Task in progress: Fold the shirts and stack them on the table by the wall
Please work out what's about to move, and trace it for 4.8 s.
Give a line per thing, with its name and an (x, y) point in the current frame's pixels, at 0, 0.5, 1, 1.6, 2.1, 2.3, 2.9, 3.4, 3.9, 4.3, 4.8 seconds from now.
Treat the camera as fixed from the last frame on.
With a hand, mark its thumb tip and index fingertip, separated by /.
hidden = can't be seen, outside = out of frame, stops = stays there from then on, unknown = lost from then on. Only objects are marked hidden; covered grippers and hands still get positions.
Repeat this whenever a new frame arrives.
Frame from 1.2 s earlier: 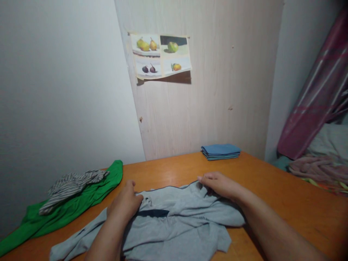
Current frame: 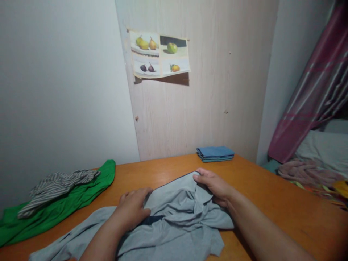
left hand: (145, 210)/(153, 193) (147, 198)/(147, 201) unknown
right hand: (193, 178)/(194, 179) (198, 170)/(198, 173) (193, 192)/(190, 183) (197, 184)/(198, 183) (192, 206)/(194, 197) (197, 210)/(196, 200) (200, 178)/(202, 178) (199, 177)/(203, 181) (201, 173)/(205, 179) (199, 173)/(203, 178) (200, 173)/(203, 176)

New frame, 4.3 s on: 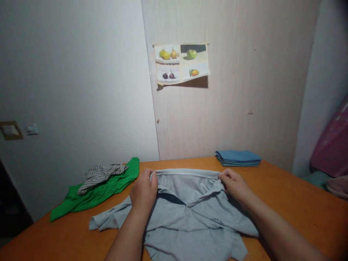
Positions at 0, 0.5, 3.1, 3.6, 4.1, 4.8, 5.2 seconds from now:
light gray polo shirt: (188, 221) (188, 220) (182, 200) (180, 187) (179, 176) (183, 198) (176, 203)
left hand: (155, 174)/(154, 176) (161, 179)/(158, 177) (139, 185)/(142, 180) unknown
right hand: (219, 175)/(223, 181) (220, 176)/(223, 179) (217, 168)/(214, 164) unknown

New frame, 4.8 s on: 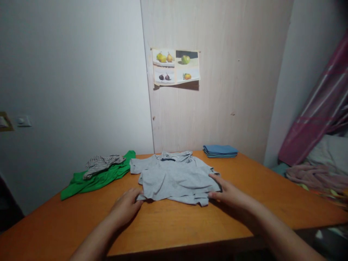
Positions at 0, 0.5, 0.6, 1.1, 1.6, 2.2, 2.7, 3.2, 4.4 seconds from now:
light gray polo shirt: (174, 179) (169, 177) (170, 179) (169, 184) (167, 133) (173, 185) (172, 186) (170, 171) (171, 194)
left hand: (143, 201)/(145, 196) (108, 164)/(101, 162) (96, 174)/(87, 170) (128, 166)/(125, 171) (100, 133)/(96, 126) (118, 216)/(116, 215) (104, 219)/(96, 223) (100, 202)/(105, 191) (115, 221)/(112, 216)
right hand: (211, 191)/(209, 179) (232, 170)/(229, 168) (232, 173)/(229, 174) (208, 155)/(207, 156) (230, 119)/(229, 112) (226, 193)/(223, 188) (235, 195)/(232, 195) (232, 176)/(229, 173) (231, 196)/(239, 207)

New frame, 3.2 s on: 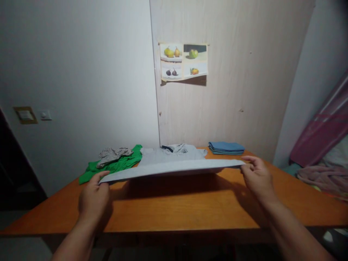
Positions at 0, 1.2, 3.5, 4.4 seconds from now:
light gray polo shirt: (175, 164) (175, 185) (176, 177) hidden
left hand: (113, 187)/(116, 178) (125, 204)/(122, 201) (190, 198)/(194, 188) (197, 198)/(196, 183)
right hand: (237, 172)/(234, 169) (234, 190)/(242, 201) (198, 150)/(196, 150) unknown

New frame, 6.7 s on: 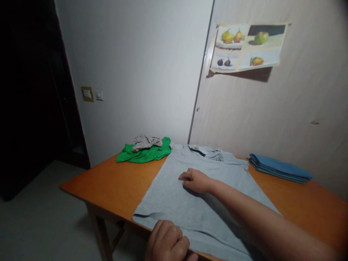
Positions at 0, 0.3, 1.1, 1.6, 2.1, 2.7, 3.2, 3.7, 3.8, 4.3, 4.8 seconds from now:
light gray polo shirt: (198, 194) (198, 194) (198, 194) (209, 189) (209, 189) (207, 191) (207, 199) (208, 199) (208, 200) (211, 203) (209, 189)
left hand: (191, 251)/(185, 248) (193, 252)/(186, 249) (170, 231)/(175, 225) (147, 221)/(152, 224) (162, 216)/(159, 216) (174, 203)/(172, 201) unknown
right hand: (187, 181)/(182, 177) (178, 178)/(174, 175) (194, 204)/(196, 207) (230, 251)/(216, 238) (231, 240)/(226, 239) (268, 228)/(265, 225) outside (266, 254)/(255, 220) outside/(262, 231) (249, 227)/(244, 222) (236, 186)/(238, 188)

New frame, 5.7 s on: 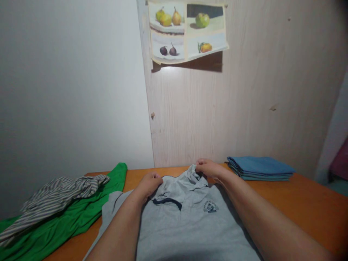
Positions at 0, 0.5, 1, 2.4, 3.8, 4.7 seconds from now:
left hand: (163, 180)/(159, 182) (158, 176)/(157, 172) unknown
right hand: (197, 171)/(197, 170) (198, 167)/(196, 166) (195, 169)/(193, 167) (189, 165)/(192, 168) (198, 164)/(197, 165) (192, 176)/(192, 178)

